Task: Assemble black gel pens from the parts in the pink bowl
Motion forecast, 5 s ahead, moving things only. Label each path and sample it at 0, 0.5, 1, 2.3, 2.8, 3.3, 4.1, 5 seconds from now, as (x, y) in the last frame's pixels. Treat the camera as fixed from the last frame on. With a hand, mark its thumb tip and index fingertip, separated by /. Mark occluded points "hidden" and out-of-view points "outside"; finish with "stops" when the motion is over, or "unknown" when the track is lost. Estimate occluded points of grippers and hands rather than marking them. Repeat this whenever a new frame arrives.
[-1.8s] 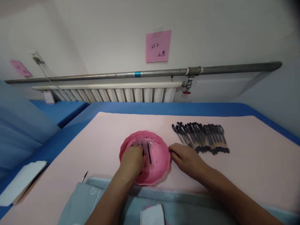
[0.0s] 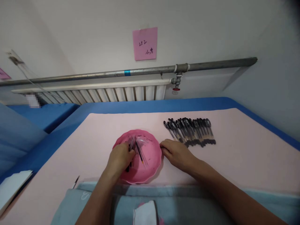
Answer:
clear pen barrel: hidden hidden (144, 138) (158, 148) (146, 144) (112, 132) (111, 131) (130, 134)
black ink refill: (130, 153) (137, 146) (147, 138) (185, 121) (148, 137) (109, 127) (109, 126) (130, 130)
left hand: (132, 150)/(132, 153) (134, 151)/(133, 152) (148, 143)/(146, 149) (156, 154)/(162, 155) (149, 146)/(152, 143) (113, 129)/(115, 126) (114, 128)/(115, 128) (131, 137)/(135, 136)
right hand: (164, 148)/(160, 150) (164, 148)/(159, 150) (151, 155)/(149, 152) (174, 129)/(175, 132) (170, 131)/(166, 131) (148, 151)/(145, 155) (131, 144)/(127, 147) (141, 110)/(141, 107)

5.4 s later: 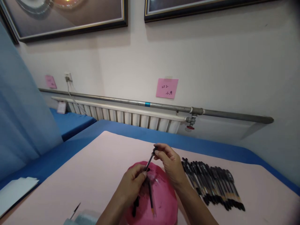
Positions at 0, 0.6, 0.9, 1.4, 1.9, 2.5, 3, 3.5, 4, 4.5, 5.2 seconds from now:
clear pen barrel: (147, 166) (150, 166) (146, 167) (145, 168) (126, 156) (122, 155) (122, 158) (127, 156) (127, 157) (128, 160) (128, 160)
black ink refill: (149, 163) (150, 164) (146, 165) (146, 166) (126, 153) (121, 153) (121, 156) (126, 155) (126, 155) (126, 159) (126, 158)
black rubber pen grip: (155, 150) (154, 154) (148, 155) (148, 160) (123, 144) (117, 144) (116, 146) (119, 149) (118, 149) (117, 154) (118, 152)
left hand: (148, 172)/(151, 173) (152, 171)/(153, 176) (150, 168)/(149, 174) (149, 169)/(149, 174) (129, 155)/(128, 152) (123, 153)/(123, 151) (122, 154)/(121, 154) (128, 156)/(126, 153) (127, 155)/(126, 153) (129, 156)/(125, 160) (129, 156)/(125, 159)
right hand: (156, 149)/(155, 145) (154, 152)/(153, 148) (147, 159)/(147, 152) (148, 154)/(145, 157) (145, 167)/(142, 168) (134, 191)/(127, 197) unknown

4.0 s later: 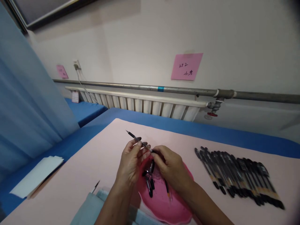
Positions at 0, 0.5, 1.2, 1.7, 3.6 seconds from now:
left hand: (141, 142)/(140, 140) (143, 142)/(140, 147) (143, 143)/(140, 146) (144, 143)/(141, 146) (143, 144)/(143, 144)

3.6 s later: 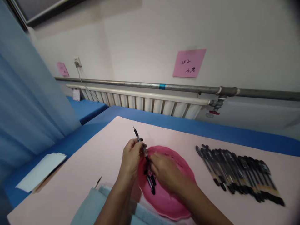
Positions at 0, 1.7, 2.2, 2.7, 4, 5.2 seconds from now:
clear pen barrel: (142, 144) hidden (162, 154) (161, 154) (162, 154) (158, 155)
black rubber pen grip: (136, 133) hidden (165, 145) stops

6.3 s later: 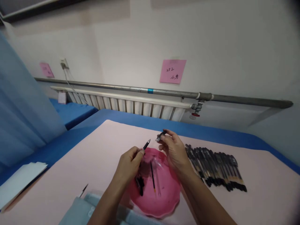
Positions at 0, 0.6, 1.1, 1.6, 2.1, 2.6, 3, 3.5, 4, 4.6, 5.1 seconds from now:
clear pen barrel: (142, 153) (142, 155) (151, 153) (234, 170) (239, 174) stops
clear and black pen cap: (161, 135) (148, 143) (151, 137) (232, 159) (235, 162) stops
clear pen barrel: hidden hidden hidden hidden hidden hidden hidden hidden (160, 178) (155, 163) (149, 163)
left hand: (143, 150)/(142, 159) (146, 150)/(145, 159) (156, 153)/(153, 149) (91, 215)/(95, 200) (102, 223)/(103, 206) outside/(103, 212) outside/(100, 220) (94, 214)/(102, 196) (124, 146)/(126, 141) (125, 140)/(126, 136) (149, 156)/(149, 156)
right hand: (162, 134)/(164, 130) (151, 142)/(151, 135) (153, 166)/(150, 161) (239, 175)/(235, 177) unknown

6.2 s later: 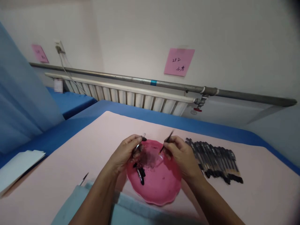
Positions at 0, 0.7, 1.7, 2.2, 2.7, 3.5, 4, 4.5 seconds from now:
clear pen barrel: (139, 145) (147, 151) (131, 146) (131, 145) (131, 146) (133, 150) (143, 159) (145, 160)
black ink refill: (166, 141) (174, 137) (135, 136) (135, 136) (135, 137) (138, 140) (148, 153) (151, 154)
clear and black pen cap: (141, 176) (141, 176) (140, 174) (154, 160) (158, 160) (161, 161) (163, 162) (163, 162)
black rubber pen grip: hidden hidden hidden (151, 165) (151, 165) (159, 150) (166, 139) (163, 141)
left hand: (143, 138)/(142, 142) (151, 147)/(152, 149) (137, 135)/(138, 138) (136, 135)/(136, 138) (137, 136)/(136, 140) (141, 138)/(139, 142) (154, 148)/(152, 153) (155, 151)/(154, 155)
right hand: (164, 143)/(164, 143) (175, 136)/(176, 136) (145, 173)/(142, 173) (158, 162)/(151, 162) (162, 161)/(159, 162) (154, 163)/(146, 159) (166, 138)/(168, 135) (165, 140)/(167, 137)

